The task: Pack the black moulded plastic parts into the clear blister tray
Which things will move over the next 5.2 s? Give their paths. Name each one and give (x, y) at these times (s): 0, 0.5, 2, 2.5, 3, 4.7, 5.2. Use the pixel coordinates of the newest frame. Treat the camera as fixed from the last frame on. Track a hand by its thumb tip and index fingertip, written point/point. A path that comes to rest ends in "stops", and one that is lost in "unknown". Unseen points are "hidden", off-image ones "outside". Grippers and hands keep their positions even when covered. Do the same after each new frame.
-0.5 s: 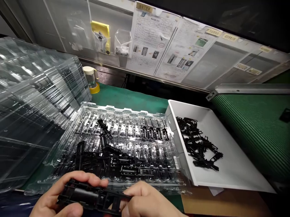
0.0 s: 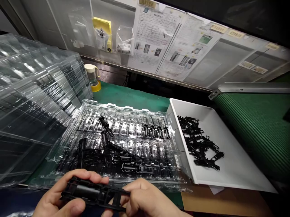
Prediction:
black moulded plastic part: (94, 194) (94, 184) hidden hidden hidden hidden hidden
black moulded plastic part: (106, 126) (106, 126) (87, 194) (90, 196) (97, 189) hidden hidden
black moulded plastic part: (118, 149) (118, 149) (118, 149) (118, 149) (118, 149) (97, 192) (100, 191)
right hand: (130, 212)/outside (118, 201)/outside (122, 202)/(128, 215) (128, 204)/(130, 215) (118, 207)/outside (128, 204)/outside (133, 204)/outside

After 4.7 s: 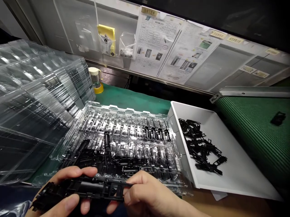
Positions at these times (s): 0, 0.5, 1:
right hand: (128, 201)/(125, 216) (133, 202)/(120, 216) (123, 199)/(119, 208)

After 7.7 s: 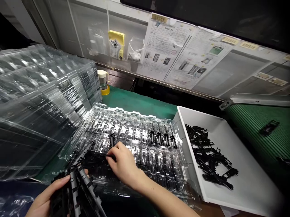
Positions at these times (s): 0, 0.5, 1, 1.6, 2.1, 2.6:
bunch of black plastic parts: (77, 194) (76, 193) (85, 200) (83, 203) (86, 202) (87, 203)
black moulded plastic part: hidden (109, 171) (117, 175) (117, 175) (117, 176) (118, 178)
left hand: (77, 187)/(80, 171) (84, 172)/(85, 170) (94, 180)/(96, 170) (92, 185)/(101, 169) (94, 183)/(99, 172) (98, 183)/(96, 181)
right hand: (109, 157)/(109, 156) (127, 191)/(123, 185) (132, 192)/(118, 199) (134, 192)/(119, 200) (134, 194)/(119, 200) (132, 190)/(117, 197)

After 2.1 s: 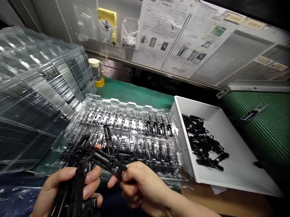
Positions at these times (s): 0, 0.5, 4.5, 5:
bunch of black plastic parts: (75, 190) (76, 190) (102, 170) (121, 169)
left hand: (84, 171)/(90, 160) (88, 171)/(87, 170) unknown
right hand: (127, 180)/(112, 186) (125, 176)/(109, 183) (117, 180)/(114, 162) (121, 170)/(111, 166)

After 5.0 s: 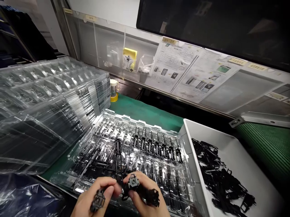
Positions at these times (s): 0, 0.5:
bunch of black plastic parts: (131, 192) (130, 185)

